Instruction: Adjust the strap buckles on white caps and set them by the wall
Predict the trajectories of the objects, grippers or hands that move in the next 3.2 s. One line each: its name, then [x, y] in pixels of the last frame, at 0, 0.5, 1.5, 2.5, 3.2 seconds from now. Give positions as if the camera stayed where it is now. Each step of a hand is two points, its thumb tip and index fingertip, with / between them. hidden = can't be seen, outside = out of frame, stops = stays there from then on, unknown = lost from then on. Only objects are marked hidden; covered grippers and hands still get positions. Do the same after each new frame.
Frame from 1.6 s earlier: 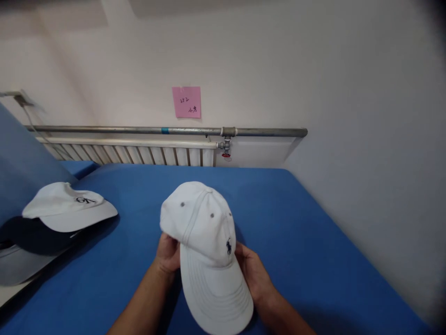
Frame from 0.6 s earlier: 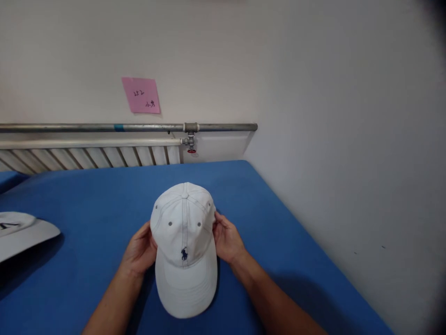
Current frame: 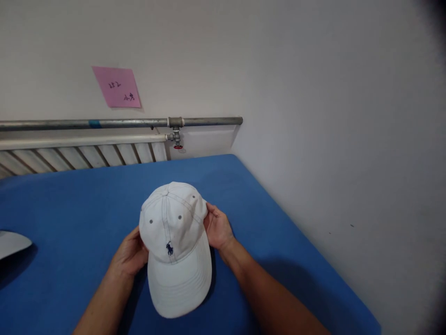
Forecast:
white cap with navy pony logo: [175, 244] [177, 244] [178, 234] [174, 231] [174, 231]
left hand: [151, 226]/[158, 215] [151, 224]/[155, 218] [153, 217]/[155, 212] [138, 223]/[137, 217] [136, 224]/[136, 225]
right hand: [204, 201]/[196, 201] [206, 197]/[196, 199] [202, 197]/[201, 194] [208, 224]/[206, 225] [204, 232]/[203, 235]

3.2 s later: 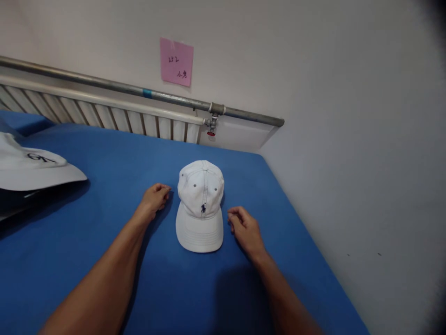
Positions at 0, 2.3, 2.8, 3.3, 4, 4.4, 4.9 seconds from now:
white cap with navy pony logo: [201, 204] [270, 150] [267, 160] stops
white cap with black letter logo: [31, 165] [31, 165] [31, 165] [31, 165] [31, 165] [6, 155] [111, 109]
right hand: [229, 213]/[227, 215] [274, 168]/[277, 173] [280, 177]/[275, 177] [267, 194]/[268, 195] [243, 201]/[239, 201] stops

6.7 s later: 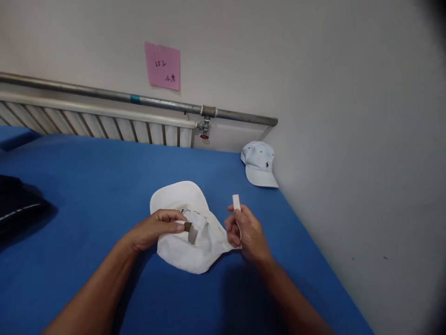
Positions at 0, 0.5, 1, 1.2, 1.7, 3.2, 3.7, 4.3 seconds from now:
left hand: [184, 227]/[186, 224] [182, 223]/[182, 221] [183, 223]/[181, 223] [184, 223]/[182, 223] [185, 225]/[184, 226] [187, 228]/[191, 225] [175, 207]/[187, 227] [181, 245]/[182, 248]
right hand: [234, 210]/[229, 213] [199, 212]/[196, 217] [195, 226]/[197, 237] [193, 229]/[197, 240] [193, 232]/[196, 240] [201, 235]/[199, 228] [203, 241]/[200, 232] [195, 246]/[191, 240]

